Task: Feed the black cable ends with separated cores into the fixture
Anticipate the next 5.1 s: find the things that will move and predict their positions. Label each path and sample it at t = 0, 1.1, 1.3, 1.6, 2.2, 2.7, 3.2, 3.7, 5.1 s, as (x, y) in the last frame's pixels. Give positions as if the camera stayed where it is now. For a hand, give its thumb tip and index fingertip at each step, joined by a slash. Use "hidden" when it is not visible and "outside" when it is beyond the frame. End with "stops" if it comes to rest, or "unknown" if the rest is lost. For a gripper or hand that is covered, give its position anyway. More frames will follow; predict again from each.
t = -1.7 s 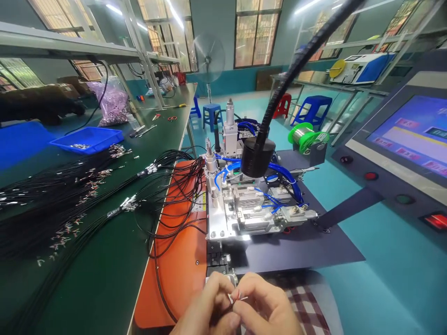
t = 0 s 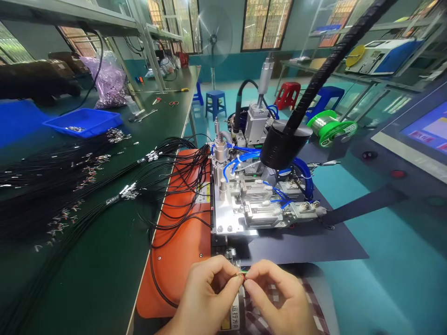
black cable with separated cores: (242, 274) (240, 268) (239, 266) (238, 263) (232, 261) (234, 261) (234, 261) (235, 262) (238, 271)
left hand: (243, 275)/(241, 286) (241, 261)/(241, 267) (241, 263)/(243, 265) (238, 260)/(238, 265) (236, 256)/(230, 261) (236, 261)/(230, 263) (235, 256)/(231, 264) (237, 258)/(232, 265) (244, 274)/(236, 273)
right hand: (247, 279)/(249, 287) (241, 266)/(242, 282) (243, 265)/(244, 280) (237, 265)/(239, 280) (232, 270)/(233, 282) (233, 262)/(238, 270) (236, 259)/(237, 268) (233, 261)/(238, 271) (237, 272)/(243, 278)

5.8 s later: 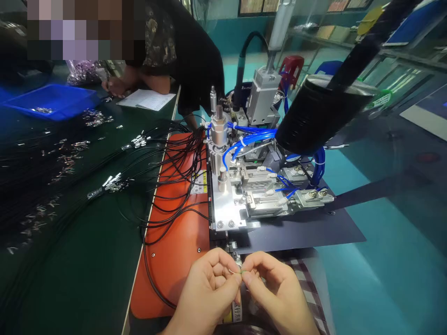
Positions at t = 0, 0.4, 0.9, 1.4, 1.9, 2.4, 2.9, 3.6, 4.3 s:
left hand: (247, 275)/(237, 274) (247, 273)/(237, 273) (246, 275)/(237, 274) (250, 275)/(238, 275) (251, 277)/(240, 278) (247, 277)/(237, 283) (235, 259)/(232, 268) (240, 262)/(235, 271) (236, 260)/(234, 272)
right hand: (242, 272)/(243, 276) (241, 272)/(244, 276) (240, 272)/(243, 278) (240, 272)/(243, 275) (239, 273)/(242, 278) (243, 272)/(243, 279) (233, 270)/(237, 283) (236, 270)/(239, 278) (236, 269)/(239, 275)

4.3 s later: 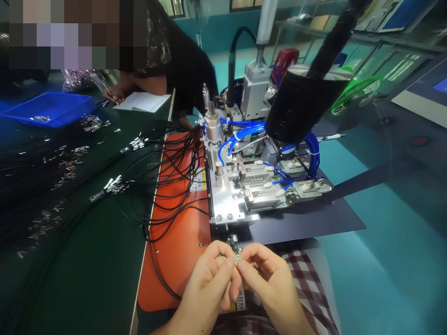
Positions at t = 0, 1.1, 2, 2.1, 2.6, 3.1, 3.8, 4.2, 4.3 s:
black cable with separated cores: (236, 261) (237, 261) (242, 259) (242, 260) (233, 238) stops
left hand: (235, 251)/(235, 263) (236, 252)/(235, 263) (238, 265)/(239, 277) (238, 266)/(243, 278) (220, 246)/(231, 244) (217, 248)/(235, 238) (222, 251)/(234, 240) stops
right hand: (236, 259)/(239, 265) (238, 260)/(242, 271) (243, 257)/(248, 272) (243, 255)/(248, 270) (238, 232)/(242, 243) (239, 233)/(242, 243) (241, 233)/(242, 242) (243, 236)/(242, 242) (243, 236)/(242, 242)

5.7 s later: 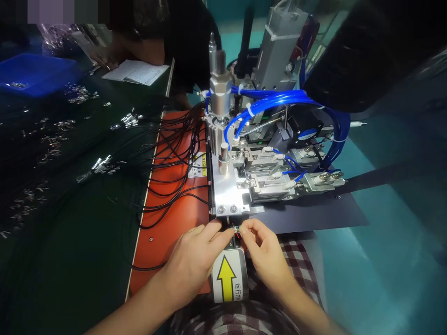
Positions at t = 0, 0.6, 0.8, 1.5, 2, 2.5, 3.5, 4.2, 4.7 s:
left hand: (221, 244)/(233, 233) (222, 245)/(232, 237) (221, 245)/(231, 237) (222, 242)/(233, 234) (218, 244)/(231, 233) (214, 243)/(231, 235) (214, 243)/(231, 234) (216, 241)/(232, 233) (207, 243)/(226, 231)
right hand: (240, 226)/(241, 236) (242, 227)/(240, 235) (243, 227)/(241, 234) (242, 234)/(242, 241) (241, 229)/(244, 238) (234, 225)/(235, 233) (236, 224)/(237, 232) (244, 222)/(241, 229) (238, 223)/(239, 234)

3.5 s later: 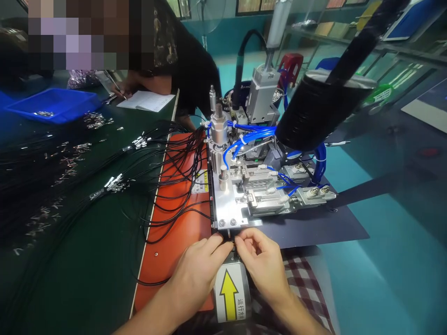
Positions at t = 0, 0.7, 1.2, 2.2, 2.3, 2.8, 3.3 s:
left hand: (218, 256)/(233, 248) (220, 255)/(234, 246) (211, 257)/(228, 244) (219, 260)/(237, 245) (220, 259)/(238, 246) (193, 284)/(200, 254) (220, 265)/(234, 248)

